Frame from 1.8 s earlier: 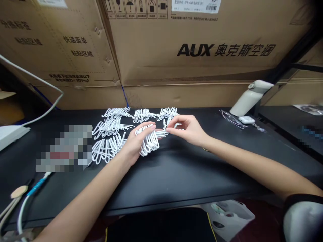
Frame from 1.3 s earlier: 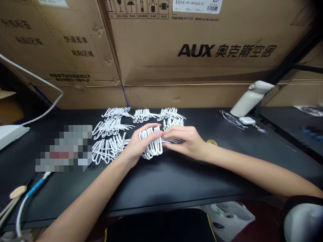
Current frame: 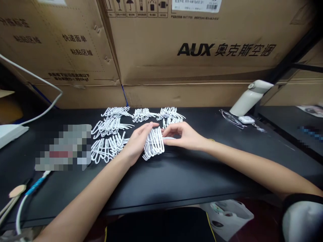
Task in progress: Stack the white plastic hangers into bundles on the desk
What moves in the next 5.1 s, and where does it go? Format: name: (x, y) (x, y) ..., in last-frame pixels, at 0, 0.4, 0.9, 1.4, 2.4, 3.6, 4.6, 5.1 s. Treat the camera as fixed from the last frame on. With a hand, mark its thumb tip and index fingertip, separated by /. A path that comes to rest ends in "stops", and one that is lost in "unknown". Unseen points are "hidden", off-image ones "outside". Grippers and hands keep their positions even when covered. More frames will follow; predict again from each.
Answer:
bundle of white plastic hangers: (154, 143) (158, 141) (160, 142) (160, 144) (163, 146) (152, 141) stops
left hand: (156, 123)/(160, 125) (168, 140)/(169, 130) (169, 149)/(166, 132) (168, 148)/(167, 135) (174, 157)/(166, 123) (163, 132)/(160, 124) (161, 129)/(160, 127) (162, 131)/(161, 127)
right hand: (163, 145)/(164, 140) (165, 146)/(170, 141) (168, 149)/(161, 135) (165, 148)/(159, 137) (161, 151)/(159, 144) (164, 135)/(163, 129) (163, 143)/(160, 141) (163, 144)/(162, 144)

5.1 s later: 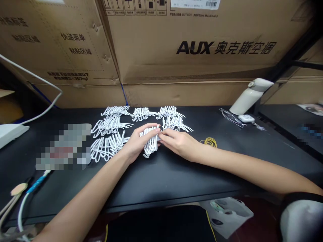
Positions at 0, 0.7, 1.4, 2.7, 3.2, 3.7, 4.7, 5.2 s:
yellow rubber band: hidden hidden hidden hidden hidden (203, 142) (184, 127) (173, 127)
left hand: (161, 129)/(161, 125) (163, 132)/(161, 129) (163, 133)/(162, 129) (160, 128)/(159, 125) (155, 125)/(156, 124) (157, 125)/(158, 124) (153, 123)/(154, 121) (155, 123)/(155, 120)
right hand: (162, 142)/(161, 142) (163, 145)/(158, 144) (163, 145)/(159, 145) (166, 143)/(163, 136) (204, 135)/(202, 134) (201, 140)/(203, 140) (185, 119)/(188, 116) (159, 142)/(154, 134)

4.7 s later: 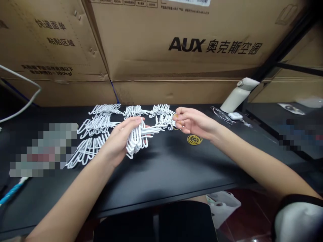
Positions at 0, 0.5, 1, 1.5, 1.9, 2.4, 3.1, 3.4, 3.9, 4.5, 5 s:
bundle of white plastic hangers: (137, 139) (138, 139) (138, 139) (137, 140) (134, 137) (136, 138) (142, 143) (137, 138) (135, 136) (133, 136) (138, 141)
yellow rubber band: (176, 125) (165, 126) (153, 126) (152, 128) (159, 113) (153, 128) (149, 132) (147, 134) (150, 137) (145, 141) (146, 141)
left hand: (144, 122)/(145, 120) (146, 122)/(146, 118) (152, 128)/(147, 117) (151, 127)/(148, 120) (144, 123)/(141, 116) (145, 122)/(142, 116) (157, 136)/(153, 127) (145, 125)/(141, 118) (138, 121)/(135, 120) (140, 122)/(135, 120) (147, 127)/(141, 124)
right hand: (177, 117)/(180, 114) (151, 141)/(146, 134) (152, 137)/(149, 137) (152, 140)/(147, 138) (163, 115)/(159, 108) (155, 139)/(148, 124) (153, 146)/(154, 143) (148, 136)/(154, 140) (152, 137)/(150, 134) (150, 150)/(151, 152) (153, 150)/(150, 152)

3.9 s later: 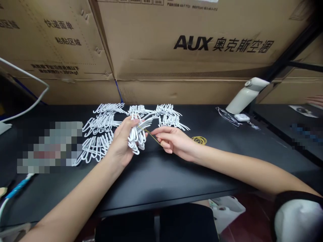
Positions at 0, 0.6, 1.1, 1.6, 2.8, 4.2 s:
bundle of white plastic hangers: (138, 136) (137, 136) (141, 141) (145, 143) (128, 139) (141, 150)
yellow rubber band: (153, 137) (149, 141) (150, 141) (157, 136) (154, 131) (160, 141)
left hand: (141, 120)/(138, 119) (143, 122)/(138, 120) (150, 126)/(145, 123) (158, 134)/(156, 123) (131, 127)/(141, 114) (146, 139)/(157, 128)
right hand: (155, 137)/(153, 134) (154, 151)/(154, 152) (156, 151)/(153, 153) (162, 139)/(161, 138) (168, 125)/(168, 127) (169, 140)/(163, 141)

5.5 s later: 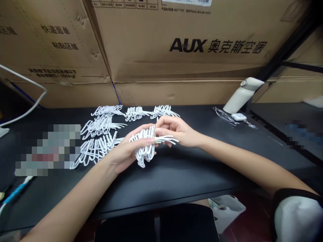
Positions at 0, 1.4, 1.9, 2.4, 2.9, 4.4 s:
bundle of white plastic hangers: (145, 146) (151, 148) (155, 145) (158, 145) (158, 147) (160, 136)
yellow rubber band: (156, 139) (160, 132) (156, 137) (153, 142) (150, 146) (155, 138)
left hand: (157, 140)/(156, 128) (162, 137)/(159, 131) (165, 151)/(155, 134) (170, 156)/(157, 141) (165, 155)/(159, 139) (167, 147)/(167, 138)
right hand: (157, 132)/(159, 134) (160, 124)/(156, 116) (156, 153)/(153, 139) (155, 156)/(151, 145) (152, 153)/(152, 147) (170, 136)/(170, 137)

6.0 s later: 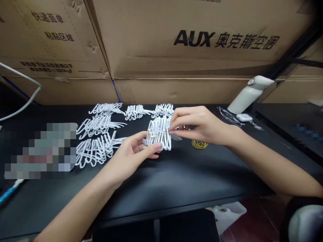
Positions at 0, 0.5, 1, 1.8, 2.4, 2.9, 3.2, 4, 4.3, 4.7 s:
bundle of white plastic hangers: (159, 134) (158, 133) (161, 136) (162, 141) (161, 138) (163, 137) (161, 136) (163, 140) (169, 123) (207, 104)
yellow rubber band: (154, 136) (157, 137) (160, 137) (154, 137) (154, 135) (154, 133) (152, 131) (155, 133) (164, 117) hidden
left hand: (164, 144)/(163, 134) (162, 141)/(162, 134) (155, 147)/(158, 139) (169, 151)/(167, 141) (164, 150)/(161, 140) (166, 145)/(163, 136) (162, 140)/(161, 131) (165, 142)/(161, 132) (161, 140)/(158, 132) (165, 154)/(166, 144)
right hand: (173, 135)/(173, 136) (171, 134)/(175, 137) (166, 133)/(165, 128) (169, 138)/(163, 124) (166, 140)/(167, 141) (170, 122)/(168, 123) (169, 121)/(166, 120) (161, 137)/(161, 135) (170, 117)/(170, 118) (202, 104)/(207, 101)

